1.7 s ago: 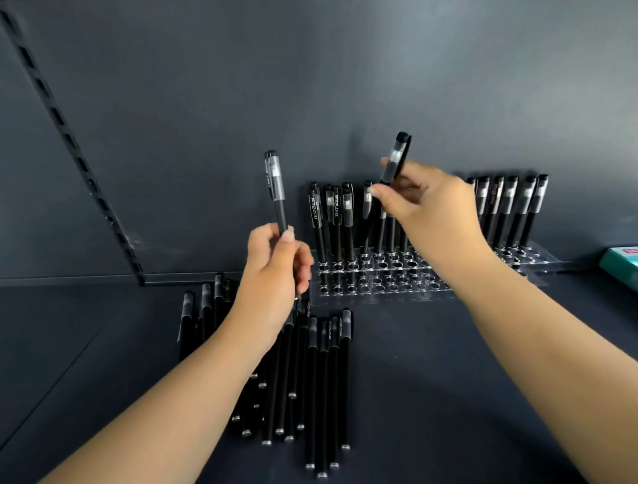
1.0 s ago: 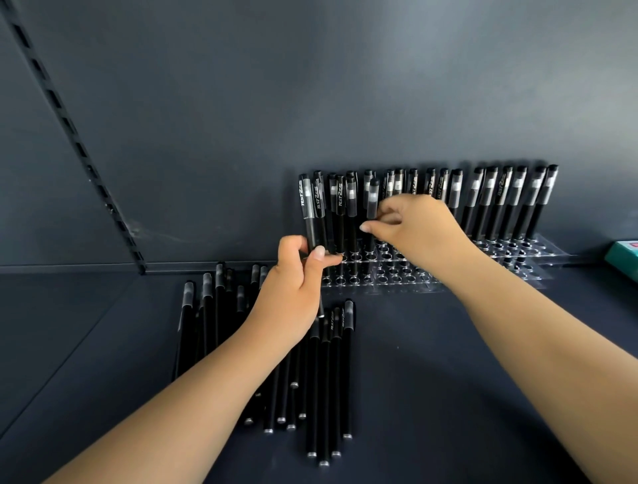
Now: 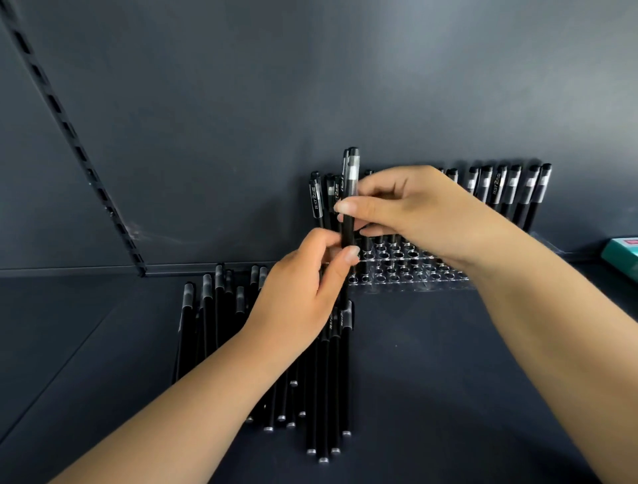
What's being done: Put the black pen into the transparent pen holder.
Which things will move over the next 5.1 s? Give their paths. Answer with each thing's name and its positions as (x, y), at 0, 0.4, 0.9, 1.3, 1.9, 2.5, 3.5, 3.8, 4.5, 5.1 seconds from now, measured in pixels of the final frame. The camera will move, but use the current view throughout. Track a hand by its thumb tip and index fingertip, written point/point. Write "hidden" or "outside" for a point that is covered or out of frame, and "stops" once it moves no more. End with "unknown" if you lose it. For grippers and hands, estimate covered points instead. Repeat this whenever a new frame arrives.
black pen with clear cap: (348, 222) (392, 190) (387, 217) (380, 228) stops
black pen with clear cap: hidden hidden hidden hidden hidden hidden hidden hidden (254, 417) (233, 449)
black pen with clear cap: hidden hidden hidden hidden hidden hidden (162, 391) (169, 352) (223, 409) (238, 409)
black pen with clear cap: hidden hidden hidden hidden hidden hidden (136, 362) (128, 331) (213, 341) (224, 406)
left hand: (362, 245)/(358, 249) (370, 302)/(343, 233) (367, 296)/(343, 236) (365, 296)/(343, 238) (202, 290)/(186, 315) (211, 329)/(167, 322) (179, 373)/(133, 369) (175, 345)/(161, 341) (265, 375)/(288, 372) (271, 461)/(307, 416)
right hand: (335, 204)/(340, 218) (387, 167)/(392, 151) (378, 196)/(397, 208) (368, 212)/(383, 228) (273, 310)/(279, 280) (232, 396)/(228, 328) (236, 387)/(228, 331) (199, 357)/(198, 336) (209, 359)/(204, 368) (162, 428)/(174, 412)

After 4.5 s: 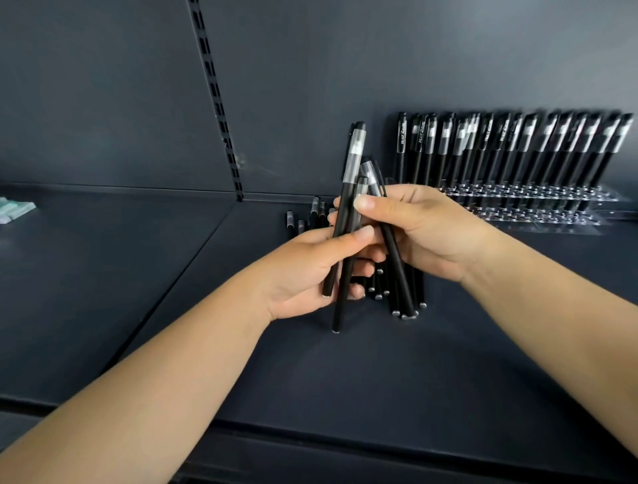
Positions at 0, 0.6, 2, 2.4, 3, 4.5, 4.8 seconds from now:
black pen with clear cap: (390, 237) (380, 249) (488, 154) (488, 161) stops
black pen with clear cap: (349, 254) (358, 256) (432, 187) (443, 181) (506, 130) (479, 165) (479, 165)
black pen with clear cap: (344, 210) (346, 256) (424, 193) (435, 185) (437, 187) (461, 176) (476, 176)
left hand: (385, 229)/(391, 242) (383, 286)/(402, 274) (431, 189)/(441, 182) (441, 189)/(451, 178) (444, 182)/(453, 175) (469, 192)/(463, 182) (486, 194)/(473, 185)
right hand: (354, 208)/(336, 228) (334, 235)/(330, 239) (469, 149)/(484, 152) (505, 98)/(505, 135) (503, 115)/(504, 130) (506, 120)/(511, 138) (484, 149)/(482, 156)

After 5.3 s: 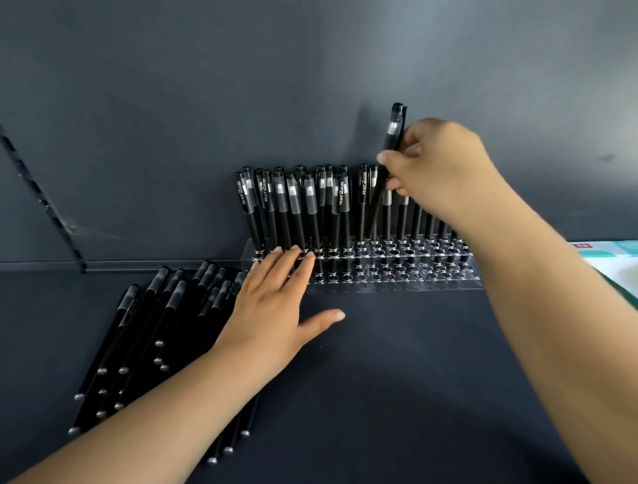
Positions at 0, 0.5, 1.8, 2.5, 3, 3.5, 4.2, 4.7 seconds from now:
black pen with clear cap: (384, 168) (368, 201) hidden hidden hidden hidden hidden hidden
black pen with clear cap: hidden hidden hidden hidden (14, 240) outside (342, 248) (461, 163)
black pen with clear cap: hidden hidden hidden hidden (27, 311) outside (235, 270) (343, 245)
black pen with clear cap: hidden hidden hidden hidden (5, 302) outside (215, 275) (344, 251)
left hand: (342, 319)/(311, 232) (334, 314)/(310, 233) (140, 293)/(108, 302) (131, 329)/(71, 350) (37, 251)/(47, 268) outside/(42, 383) (262, 295)/(289, 287) (362, 254)/(380, 245)
right hand: (377, 147)/(391, 160) (363, 183)/(379, 195) (117, 395)/(144, 325) (95, 412)/(145, 333) (103, 392)/(139, 334) outside (334, 229)/(328, 215) (456, 148)/(460, 141)

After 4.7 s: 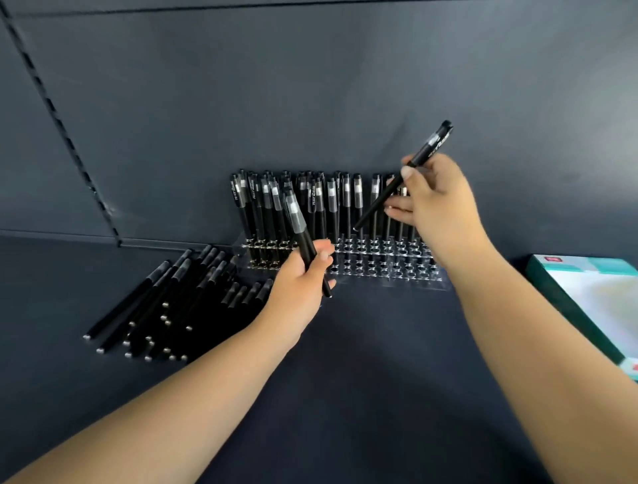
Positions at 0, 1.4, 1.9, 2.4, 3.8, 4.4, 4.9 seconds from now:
black pen with clear cap: (403, 177) (349, 223) stops
black pen with clear cap: (307, 239) (298, 235) (324, 243) (395, 181) hidden (360, 227) (360, 227)
black pen with clear cap: (307, 245) (281, 237) (298, 242) (308, 245) (329, 235) (393, 184) (380, 220)
left hand: (324, 248)/(336, 241) (295, 230)/(300, 249) (315, 239)/(327, 249) (308, 246)/(313, 248) (341, 251)/(331, 255) (359, 270)/(337, 235) (353, 275)/(335, 237)
right hand: (406, 163)/(403, 158) (341, 206)/(360, 224) (316, 216)/(317, 230) (392, 158)/(395, 176) (323, 217)/(331, 229) (390, 164)/(402, 178) (375, 203)/(396, 218)

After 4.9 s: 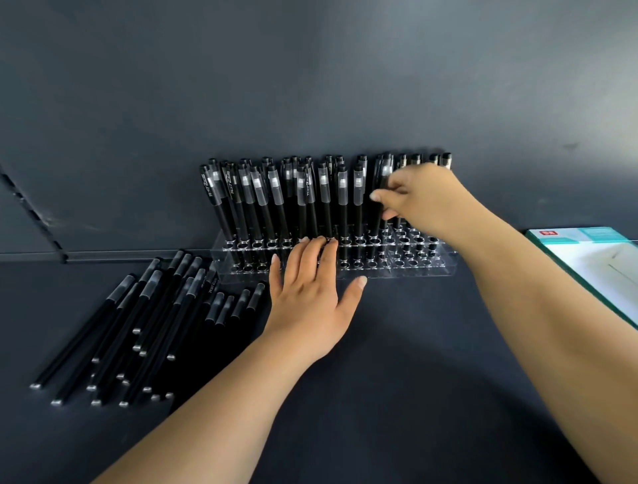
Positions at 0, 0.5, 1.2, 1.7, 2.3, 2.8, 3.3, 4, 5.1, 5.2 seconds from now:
black pen with clear cap: (380, 207) (380, 213) hidden hidden hidden hidden hidden hidden (418, 213) (418, 213)
black pen with clear cap: hidden hidden hidden hidden (119, 316) (84, 316) (125, 293) (85, 324) (418, 170) (415, 168)
black pen with clear cap: hidden hidden hidden (116, 334) (99, 329) (49, 330) (84, 316) (72, 324) (339, 255) (345, 251)
black pen with clear cap: hidden hidden hidden (108, 321) (92, 322) (47, 318) (77, 313) (50, 328) (329, 258) (336, 254)
left hand: (356, 271)/(330, 230) (350, 252)/(328, 218) (99, 285)/(95, 304) (118, 314)/(110, 305) (102, 329)/(96, 307) (70, 323)/(58, 319) (99, 325)/(100, 329) (84, 372)/(121, 342) (339, 248)/(348, 246) (344, 248)/(355, 246)
right hand: (372, 188)/(399, 203) (363, 199)/(376, 218) (109, 333)/(139, 311) (94, 363)/(123, 306) (92, 375)/(118, 322) (95, 372)/(121, 322) (80, 259)/(100, 285) (58, 329)/(44, 322) (410, 170)/(414, 157) (407, 170)/(408, 157)

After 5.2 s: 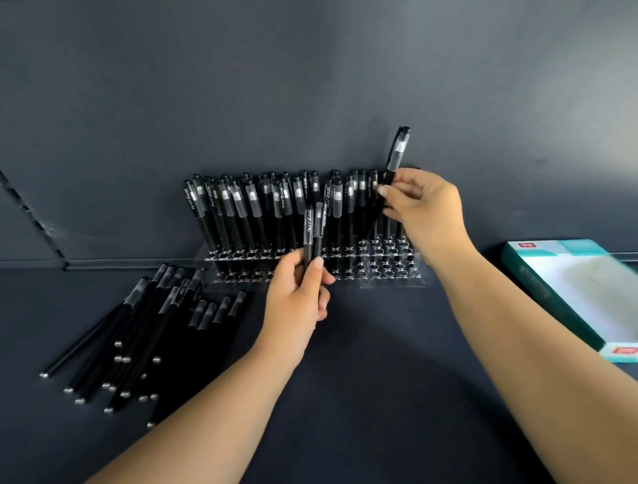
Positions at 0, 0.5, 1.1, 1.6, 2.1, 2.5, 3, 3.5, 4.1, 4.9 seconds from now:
black pen with clear cap: (387, 183) (375, 204) (365, 226) (369, 225) (374, 224) stops
black pen with clear cap: (317, 261) (315, 253) (311, 250) (334, 253) (399, 179) (385, 212) (380, 222) (385, 222) (391, 222) hidden
black pen with clear cap: (308, 264) (303, 255) (301, 254) (323, 261) (304, 251) (309, 253) (319, 253) (326, 253) (416, 176) (393, 223)
left hand: (317, 259)/(326, 257) (312, 252)/(319, 248) (311, 251)/(312, 241) (330, 256)/(341, 245) (306, 247)/(322, 233) (317, 257)/(323, 233) (326, 257)/(328, 237) (337, 263)/(334, 243) (376, 296)/(344, 237) (367, 289)/(347, 236)
right hand: (379, 184)/(381, 172) (368, 210)/(374, 204) (358, 224)/(367, 228) (328, 234)/(330, 232) (396, 161)/(409, 158) (381, 194)/(389, 196) (375, 208)/(380, 211) (314, 242)/(325, 257) (412, 171)/(418, 184) (387, 219)/(398, 235)

